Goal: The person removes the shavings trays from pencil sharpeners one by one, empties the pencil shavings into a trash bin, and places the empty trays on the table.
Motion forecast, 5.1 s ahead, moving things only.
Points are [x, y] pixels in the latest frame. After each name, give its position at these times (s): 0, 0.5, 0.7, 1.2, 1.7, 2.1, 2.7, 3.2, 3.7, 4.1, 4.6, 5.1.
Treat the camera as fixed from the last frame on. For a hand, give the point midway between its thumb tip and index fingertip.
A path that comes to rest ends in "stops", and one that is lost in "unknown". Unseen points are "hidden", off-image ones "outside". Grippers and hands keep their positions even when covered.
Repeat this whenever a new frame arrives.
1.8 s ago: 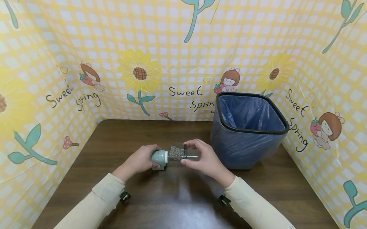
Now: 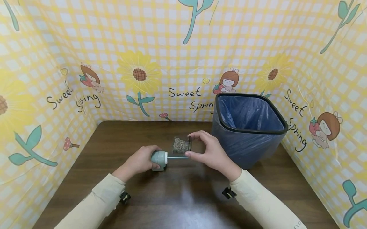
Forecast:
clear plastic shavings tray: [182, 145] [182, 142] [183, 141] [184, 138] [185, 134] [186, 131] [186, 129] [189, 124] [192, 121] [194, 118] [198, 117] [202, 115]
right hand: [181, 144] [182, 142] [182, 140] [184, 138] [186, 134] [186, 132] [187, 129] [189, 125] [191, 122] [194, 120] [198, 118] [202, 117]

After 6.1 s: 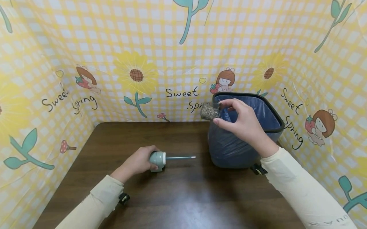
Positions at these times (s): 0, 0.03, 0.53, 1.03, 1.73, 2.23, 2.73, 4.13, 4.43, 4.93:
clear plastic shavings tray: [210, 111] [211, 111] [216, 110] [219, 109] [225, 107] [229, 106] [233, 105] [240, 103] stops
right hand: [211, 113] [211, 113] [216, 111] [220, 109] [225, 109] [229, 108] [232, 107] [238, 106] stops

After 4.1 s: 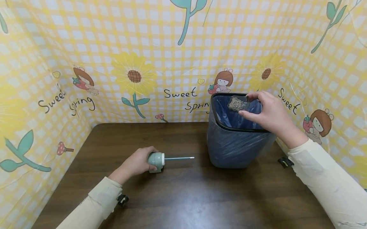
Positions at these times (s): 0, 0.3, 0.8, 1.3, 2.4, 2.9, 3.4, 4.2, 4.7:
clear plastic shavings tray: [238, 104] [239, 104] [239, 105] [240, 106] [242, 107] [246, 105] [248, 103] stops
right hand: [237, 106] [237, 106] [237, 107] [237, 108] [239, 109] [243, 107] [244, 105] [245, 103] [245, 102]

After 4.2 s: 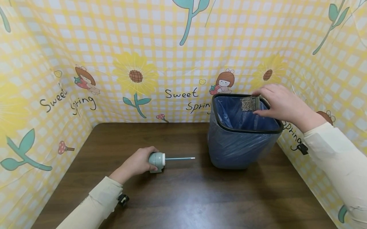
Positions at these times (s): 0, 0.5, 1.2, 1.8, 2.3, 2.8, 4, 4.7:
clear plastic shavings tray: [251, 104] [251, 102] [253, 100] [252, 99] [253, 98] [254, 97] [255, 95] [256, 93]
right hand: [247, 104] [247, 102] [249, 101] [248, 100] [249, 99] [251, 98] [252, 95] [253, 94]

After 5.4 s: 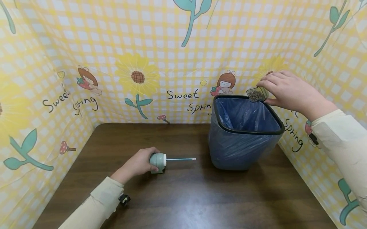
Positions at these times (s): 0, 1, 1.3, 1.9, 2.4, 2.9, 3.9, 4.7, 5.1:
right hand: [254, 95] [255, 94] [255, 93] [254, 93] [254, 93] [255, 93] [256, 87] [260, 84] [260, 84]

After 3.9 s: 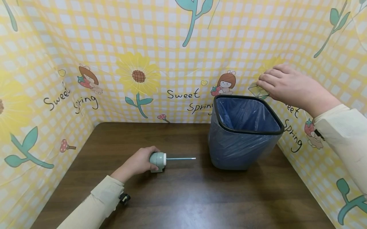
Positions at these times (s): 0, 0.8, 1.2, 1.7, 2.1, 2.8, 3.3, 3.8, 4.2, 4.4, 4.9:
clear plastic shavings tray: [258, 90] [258, 89] [258, 88] [258, 88] [258, 88] [259, 91] [259, 95] [258, 96] [256, 97] stops
right hand: [256, 87] [260, 84] [260, 85] [260, 84] [261, 84] [257, 88] [256, 94] [256, 97] [254, 97] [253, 97] [251, 98]

